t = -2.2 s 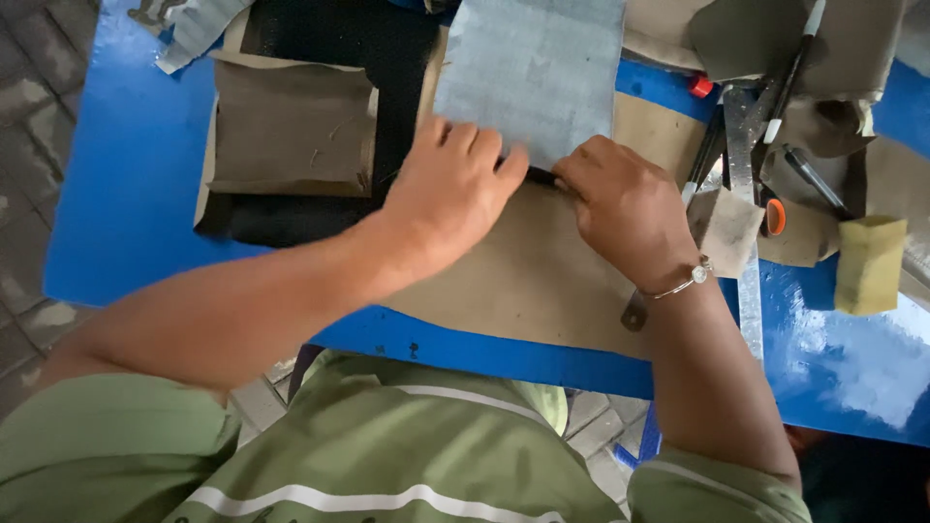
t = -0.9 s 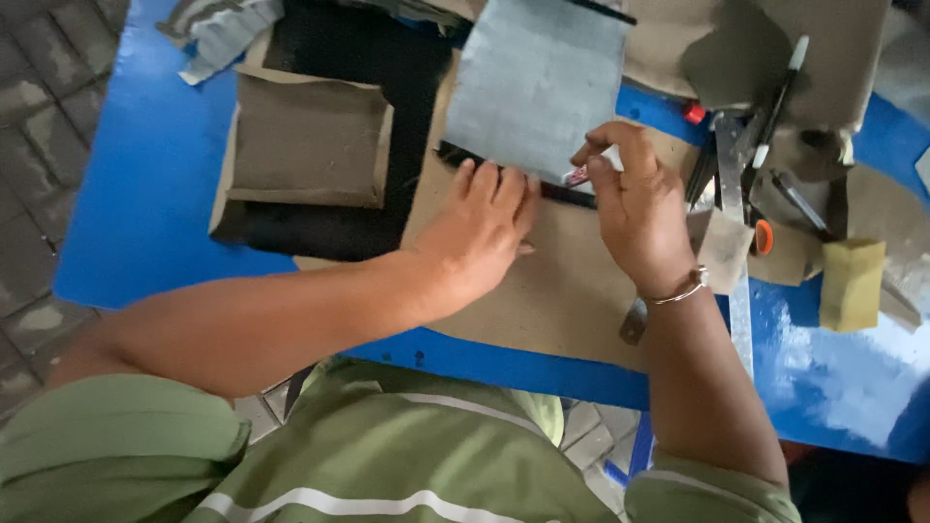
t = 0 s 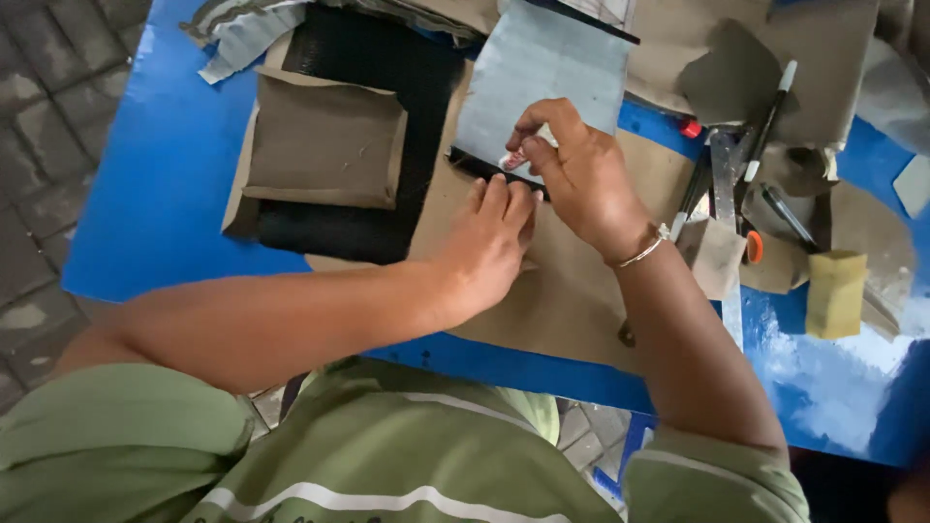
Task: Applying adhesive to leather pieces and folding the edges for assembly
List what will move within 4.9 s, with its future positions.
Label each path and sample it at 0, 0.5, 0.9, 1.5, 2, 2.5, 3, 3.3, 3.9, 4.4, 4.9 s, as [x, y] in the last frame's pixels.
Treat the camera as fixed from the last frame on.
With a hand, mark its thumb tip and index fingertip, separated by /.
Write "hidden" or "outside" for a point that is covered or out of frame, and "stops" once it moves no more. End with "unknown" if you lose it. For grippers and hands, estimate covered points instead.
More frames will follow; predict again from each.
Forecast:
black leather sheet with grey backing: [545, 87] [546, 103] [550, 97] [555, 100] [548, 124] [548, 121] [551, 122] [552, 117] [550, 138] [547, 141] [543, 142]
small white glue tube: [523, 153] hidden hidden hidden hidden hidden hidden hidden hidden hidden [636, 177]
left hand: [525, 252]/[534, 200] [531, 256]/[536, 191] [527, 212]/[537, 188] [515, 175]/[534, 176] [492, 183]/[500, 194] [477, 181]/[498, 185] [501, 172]/[510, 180] [501, 155]/[506, 170] [501, 185]/[518, 183] [537, 253]/[551, 199] [539, 257]/[553, 197]
right hand: [525, 140]/[516, 127] [625, 179]/[607, 173] [579, 212]/[589, 193] [589, 191]/[588, 189] [576, 209]/[583, 210] [583, 199]/[576, 191] [583, 197]/[582, 195] [584, 199]/[588, 190] [600, 203]/[594, 214] [609, 203]/[598, 214] [626, 177]/[618, 132]

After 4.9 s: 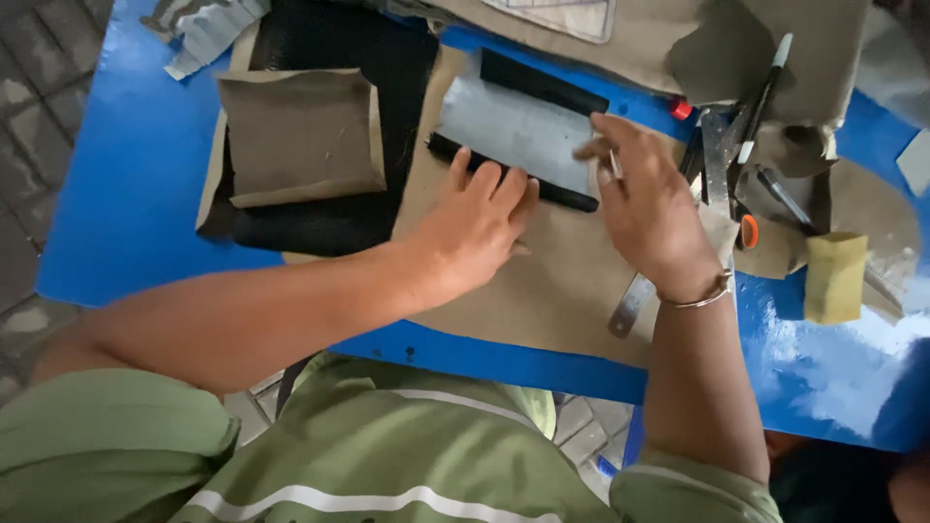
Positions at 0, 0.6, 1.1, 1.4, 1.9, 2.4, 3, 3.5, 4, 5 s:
black leather sheet with grey backing: [520, 131] [481, 118] [493, 118] [514, 127] [525, 125] stops
small white glue tube: [615, 164] [502, 119] [524, 126] [560, 152] hidden hidden [588, 183] hidden hidden [580, 166]
left hand: [521, 250]/[532, 188] [506, 254]/[511, 212] [506, 273]/[519, 198] [525, 272]/[526, 195] [517, 203]/[531, 171] [486, 182]/[506, 188] [484, 182]/[505, 191] [489, 163]/[518, 167] [495, 160]/[486, 175] [483, 165]/[500, 148]
right hand: [605, 165]/[595, 118] [485, 122]/[488, 110] [499, 132]/[499, 112] [547, 152]/[544, 136] [601, 174]/[591, 168] [575, 206]/[581, 194] [568, 202]/[572, 180] [563, 195]/[569, 180] [569, 198]/[572, 176] [580, 180]/[574, 160]

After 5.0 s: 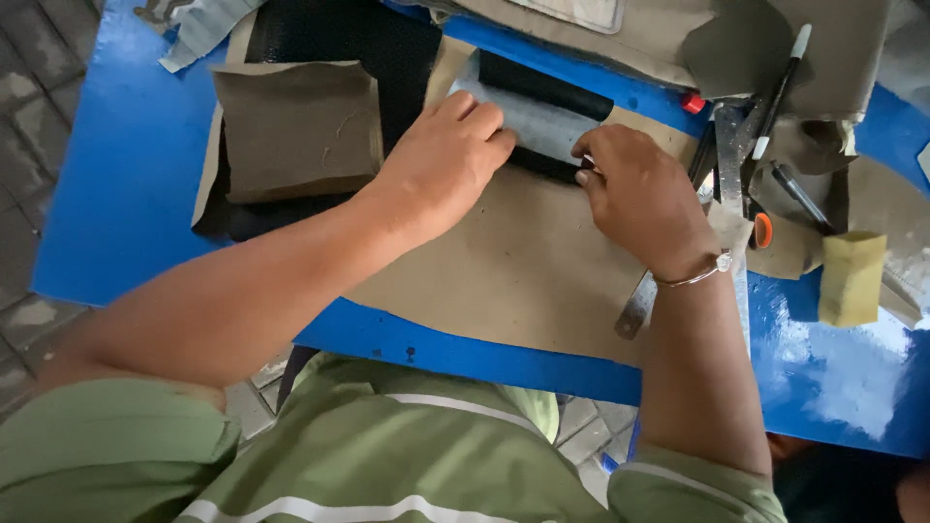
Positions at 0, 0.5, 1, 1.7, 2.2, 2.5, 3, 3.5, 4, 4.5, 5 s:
black leather sheet with grey backing: [535, 119] [535, 116] [540, 117] [540, 114] [531, 130] [531, 129] [535, 129] [528, 135] [503, 129] [461, 132] [497, 126]
small white glue tube: [587, 163] hidden hidden hidden hidden hidden hidden [613, 133] [566, 130] [446, 98] [545, 116]
left hand: [486, 161]/[504, 143] [470, 154]/[490, 140] [489, 156]/[510, 139] [477, 152]/[510, 134] [480, 166]/[498, 150] [455, 164]/[498, 151] [477, 159]/[499, 143] [512, 230]/[528, 170] [519, 240]/[523, 167] [516, 238]/[522, 172] [521, 243]/[527, 162]
right hand: [587, 177]/[581, 156] [579, 173]/[577, 157] [585, 166]/[576, 157] [575, 171]/[574, 151] [575, 178]/[573, 172] [573, 176]/[564, 150] [582, 168]/[568, 158] [602, 132]/[594, 86] [550, 124]/[553, 114] [439, 91]/[437, 83] [530, 115]/[532, 110]

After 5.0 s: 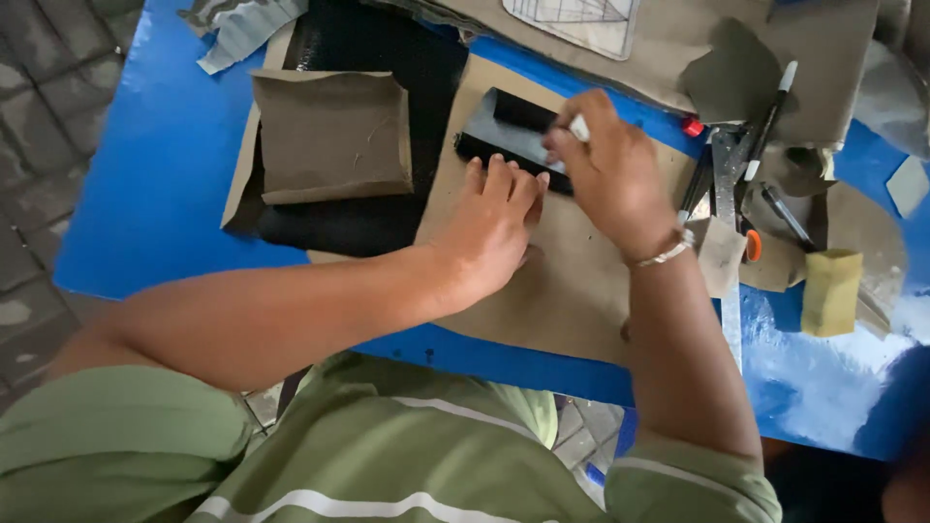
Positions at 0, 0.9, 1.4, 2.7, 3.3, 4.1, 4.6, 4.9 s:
black leather sheet with grey backing: [519, 141] [508, 137] [538, 147] [555, 158] [558, 147] [525, 137] [514, 139] [542, 149]
small white glue tube: [573, 134] [555, 137] [606, 142] hidden hidden [583, 139] [558, 123] [643, 166]
left hand: [535, 251]/[547, 175] [537, 256]/[544, 174] [533, 249]/[551, 168] [499, 177]/[528, 163] [519, 172]/[541, 148] [538, 243]/[546, 175] [530, 232]/[538, 183] [527, 241]/[541, 174]
right hand: [559, 133]/[560, 128] [547, 136]/[535, 129] [592, 150]/[591, 146] [578, 208]/[583, 187] [593, 182]/[595, 173] [568, 140]/[567, 131] [542, 128]/[540, 118] [630, 163]/[627, 161]

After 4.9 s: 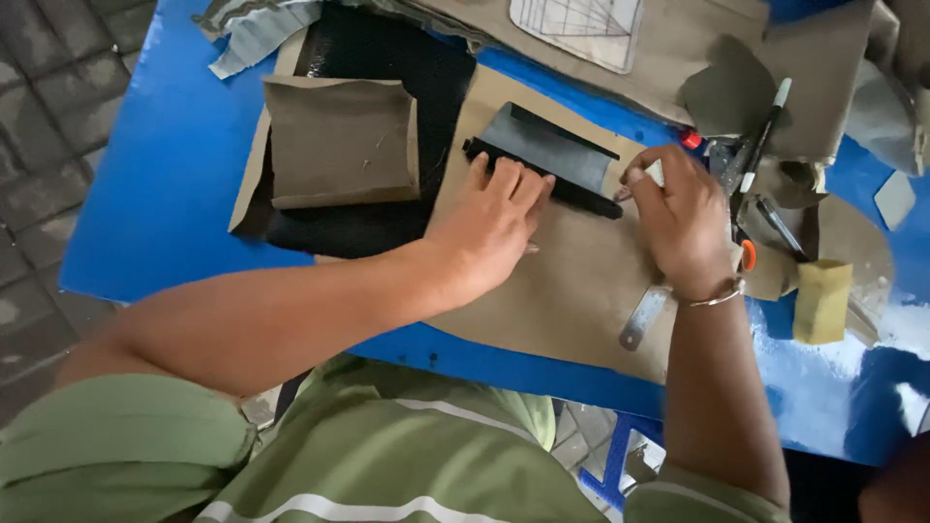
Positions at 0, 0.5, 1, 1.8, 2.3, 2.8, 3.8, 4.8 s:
black leather sheet with grey backing: [546, 158] [559, 153] [563, 175] [552, 168] [535, 164] [520, 157] [544, 157] [543, 149]
small white glue tube: [645, 177] hidden hidden [636, 181] [584, 144] [550, 129] [609, 148] [590, 128]
left hand: [530, 248]/[545, 183] [545, 216]/[556, 162] [510, 193]/[539, 176] [537, 235]/[550, 198] [535, 239]/[548, 198] [525, 223]/[551, 193] [551, 247]/[560, 175] [550, 233]/[560, 162]
right hand: [632, 174]/[630, 171] [581, 201]/[605, 181] [589, 216]/[605, 215] [631, 173]/[624, 163] [570, 135]/[572, 130] [549, 114]/[544, 122] [589, 146]/[602, 134] [580, 131]/[586, 123]

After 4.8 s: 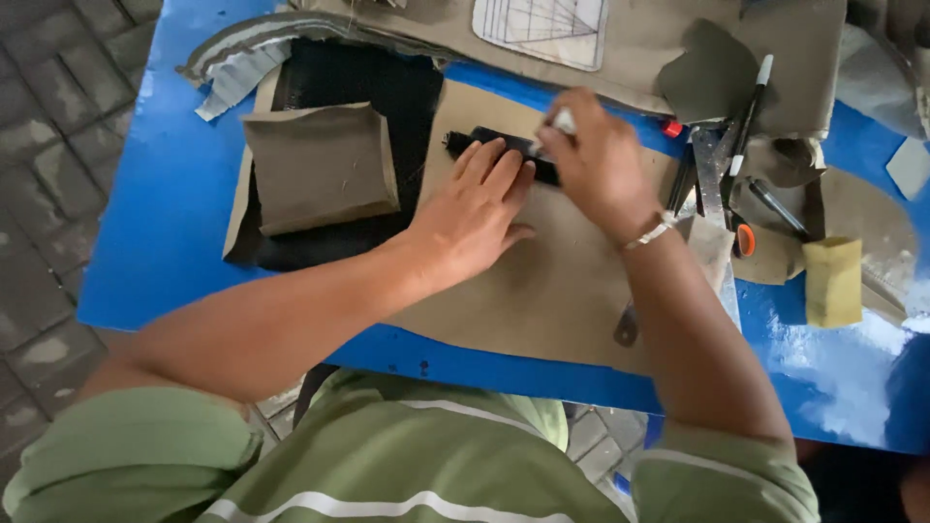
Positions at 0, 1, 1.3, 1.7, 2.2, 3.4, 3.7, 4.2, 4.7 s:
black leather sheet with grey backing: [511, 153] [527, 155] [525, 159] [553, 156] [570, 113] [562, 184] [556, 180] [630, 68] [546, 111]
small white glue tube: [555, 128] [571, 117] [539, 94] [553, 125] [570, 164] [605, 199] [614, 191] hidden hidden
left hand: [528, 234]/[529, 163] [513, 216]/[527, 156] [527, 198]/[526, 156] [525, 161]/[535, 138] [538, 138]/[547, 127] [518, 179]/[539, 140] [515, 174]/[516, 159] [574, 64]/[566, 80] [478, 172]/[488, 168]
right hand: [545, 132]/[550, 123] [559, 133]/[571, 116] [524, 107]/[534, 83] [641, 138]/[631, 121] [535, 164]/[561, 150] [583, 195]/[556, 168] [589, 217]/[571, 166] [637, 131]/[635, 110] [572, 191]/[574, 197]

